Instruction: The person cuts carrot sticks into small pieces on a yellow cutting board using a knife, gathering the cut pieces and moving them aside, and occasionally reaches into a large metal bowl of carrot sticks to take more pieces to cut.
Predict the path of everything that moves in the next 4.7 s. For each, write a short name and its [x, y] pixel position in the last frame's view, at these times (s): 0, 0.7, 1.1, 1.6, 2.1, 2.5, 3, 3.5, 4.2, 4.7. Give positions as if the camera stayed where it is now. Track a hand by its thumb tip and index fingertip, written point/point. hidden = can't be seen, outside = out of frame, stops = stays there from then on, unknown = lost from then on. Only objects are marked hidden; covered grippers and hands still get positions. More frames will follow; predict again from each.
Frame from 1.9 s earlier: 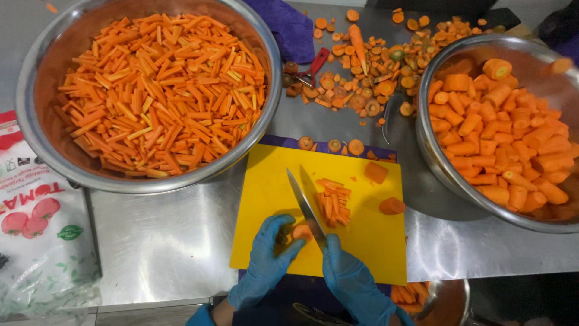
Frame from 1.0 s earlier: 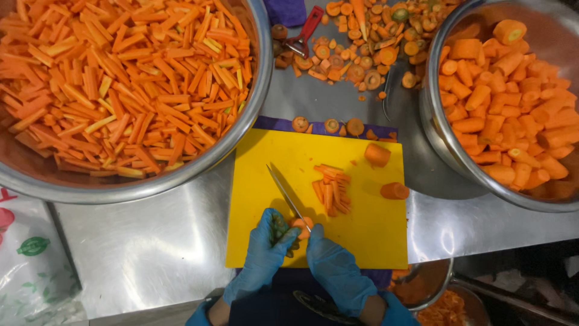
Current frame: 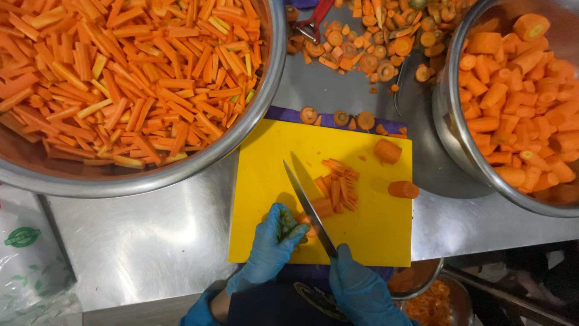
kitchen knife: [314, 216] [307, 217] [315, 212] [314, 218] [307, 212] [320, 200] [308, 205] [293, 217] [295, 221] [304, 208]
left hand: [305, 227]/[291, 223] [307, 232]/[292, 228] [306, 228]/[292, 226] [308, 231]/[295, 227] [310, 230]/[293, 223] [324, 226]/[314, 210] [296, 239]/[299, 208] [290, 222]/[302, 181] [284, 226]/[298, 188] [298, 226]/[296, 169]
right hand: [335, 271]/[341, 250] [323, 260]/[329, 245] [334, 266]/[342, 246] [342, 279]/[343, 260] [319, 250]/[326, 243] [333, 239]/[338, 225] [328, 236]/[330, 221] [318, 237]/[318, 235] [319, 239]/[322, 241] [321, 229]/[324, 222]

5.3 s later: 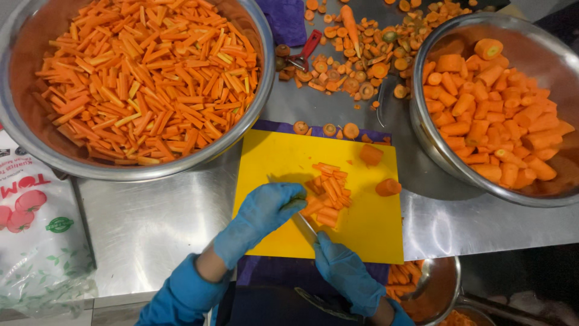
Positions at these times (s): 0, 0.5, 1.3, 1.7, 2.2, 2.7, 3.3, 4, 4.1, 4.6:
kitchen knife: [307, 224] [304, 205] [302, 222] [297, 224] [291, 225] [294, 234] [301, 207] [295, 226] [295, 232] [296, 235]
left hand: [303, 208]/[302, 199] [294, 237]/[293, 216] [295, 208]/[303, 176] [292, 203]/[297, 171] [285, 205]/[290, 168] [328, 210]/[331, 189] [293, 257]/[292, 225] [298, 200]/[304, 171] [299, 205]/[305, 174] [300, 210]/[305, 174]
right hand: [316, 247]/[318, 239] [320, 237]/[325, 222] [317, 237]/[319, 232] [313, 240]/[315, 236] [307, 243]/[308, 238] [306, 249]/[307, 234] [317, 240]/[318, 221] [313, 248]/[317, 248] [314, 254]/[319, 254] [313, 255]/[318, 255]

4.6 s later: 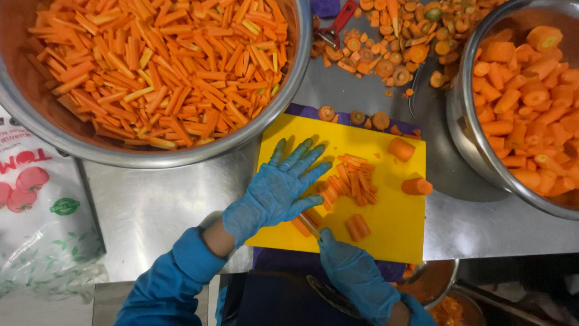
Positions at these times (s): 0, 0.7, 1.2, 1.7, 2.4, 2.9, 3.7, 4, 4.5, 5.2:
kitchen knife: [308, 223] [299, 233] [312, 174] [322, 219] [313, 227] [308, 231] [334, 203] [312, 175] [308, 185] [314, 205]
tapered carrot chunk: [416, 187] [416, 187] [416, 187] [416, 187] [416, 187] [416, 187] [416, 187] [409, 182] [301, 204] [305, 210]
left hand: [319, 202]/[326, 164] [349, 205]/[355, 185] [331, 220]/[348, 215] [322, 214]/[332, 192] [335, 206]/[340, 168] [333, 208]/[340, 164] [377, 191]/[383, 167] [410, 192]/[423, 174] [309, 216]/[295, 197] [327, 179]/[341, 155]
right hand: [324, 245]/[329, 245] [311, 249]/[312, 236] [331, 227]/[332, 217] [337, 238]/[338, 233] [331, 244]/[333, 243] [329, 249]/[330, 244] [338, 217]/[342, 203] [327, 215]/[331, 209] [324, 221]/[326, 211] [335, 228]/[337, 228]

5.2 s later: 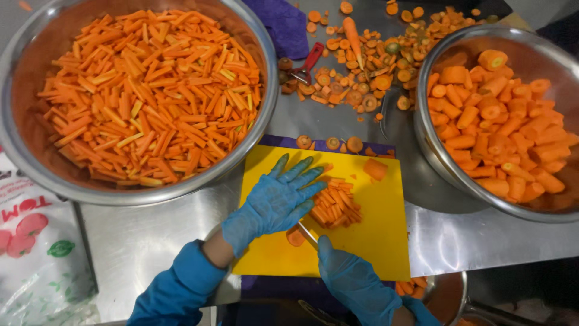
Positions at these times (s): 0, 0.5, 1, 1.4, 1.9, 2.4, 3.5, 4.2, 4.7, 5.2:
kitchen knife: [305, 230] [304, 227] [328, 214] [300, 224] [292, 241] [287, 239] [285, 243] [282, 236] [301, 209] [304, 211]
tapered carrot chunk: [296, 236] [296, 236] [286, 254] [284, 241] [284, 244] [284, 244] [284, 244] [284, 244] [279, 274] [283, 233]
left hand: [311, 203]/[322, 179] [294, 232]/[296, 193] [290, 268]/[282, 240] [285, 254]/[268, 224] [280, 229]/[291, 197] [281, 226]/[290, 195] [270, 232]/[273, 200] [265, 223]/[269, 194] [280, 287]/[284, 255] [290, 241]/[282, 220]
right hand: [327, 252]/[329, 251] [322, 255]/[324, 245] [339, 250]/[343, 244] [319, 257]/[322, 250] [321, 253]/[321, 253] [317, 248]/[312, 242] [322, 256]/[323, 254] [310, 253]/[307, 240] [316, 235]/[318, 224] [319, 244]/[323, 233]

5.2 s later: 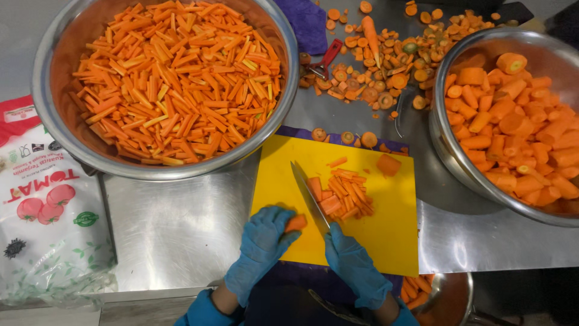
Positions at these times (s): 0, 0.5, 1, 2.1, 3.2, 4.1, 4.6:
kitchen knife: [314, 206] [302, 233] [302, 237] [294, 238] [308, 227] [303, 232] [319, 212]
left hand: [301, 232]/[293, 211] [297, 215]/[306, 194] [298, 213]/[308, 181] [319, 203]/[325, 182] [315, 195]/[324, 173] [333, 205]/[334, 174] [300, 242]/[323, 231]
right hand: [328, 239]/[332, 228] [327, 245]/[328, 245] [321, 252]/[324, 250] [317, 261]/[320, 247] [327, 249]/[328, 237] [312, 260]/[315, 243] [333, 241]/[337, 234]

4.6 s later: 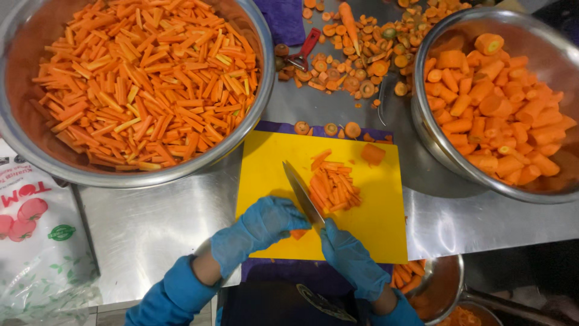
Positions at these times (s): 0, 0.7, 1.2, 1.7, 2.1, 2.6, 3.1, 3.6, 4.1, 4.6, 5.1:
kitchen knife: [308, 206] [294, 231] [290, 233] [279, 240] [306, 215] [296, 214] [299, 215] [295, 207] [327, 204] [298, 213] [288, 198]
thick carrot chunk: [372, 155] [372, 155] [372, 155] [372, 155] [372, 155] [372, 155] [372, 155] [372, 155] [372, 155] [311, 160] [278, 215]
left hand: [290, 238]/[312, 225] [298, 195]/[309, 174] [290, 203]/[294, 175] [316, 169]/[325, 143] [311, 174]/[323, 159] [291, 229]/[281, 181] [300, 194]/[299, 156] [266, 180]/[260, 142] [362, 174]/[367, 151] [316, 176]/[309, 150] [291, 231]/[269, 199]
right hand: [324, 233]/[328, 227] [317, 249]/[317, 238] [311, 247]/[311, 238] [299, 262]/[301, 252] [322, 240]/[326, 229] [318, 240]/[320, 233] [315, 233]/[316, 229] [313, 239]/[315, 229] [326, 227]/[331, 217] [306, 244]/[307, 234] [307, 232]/[309, 215]

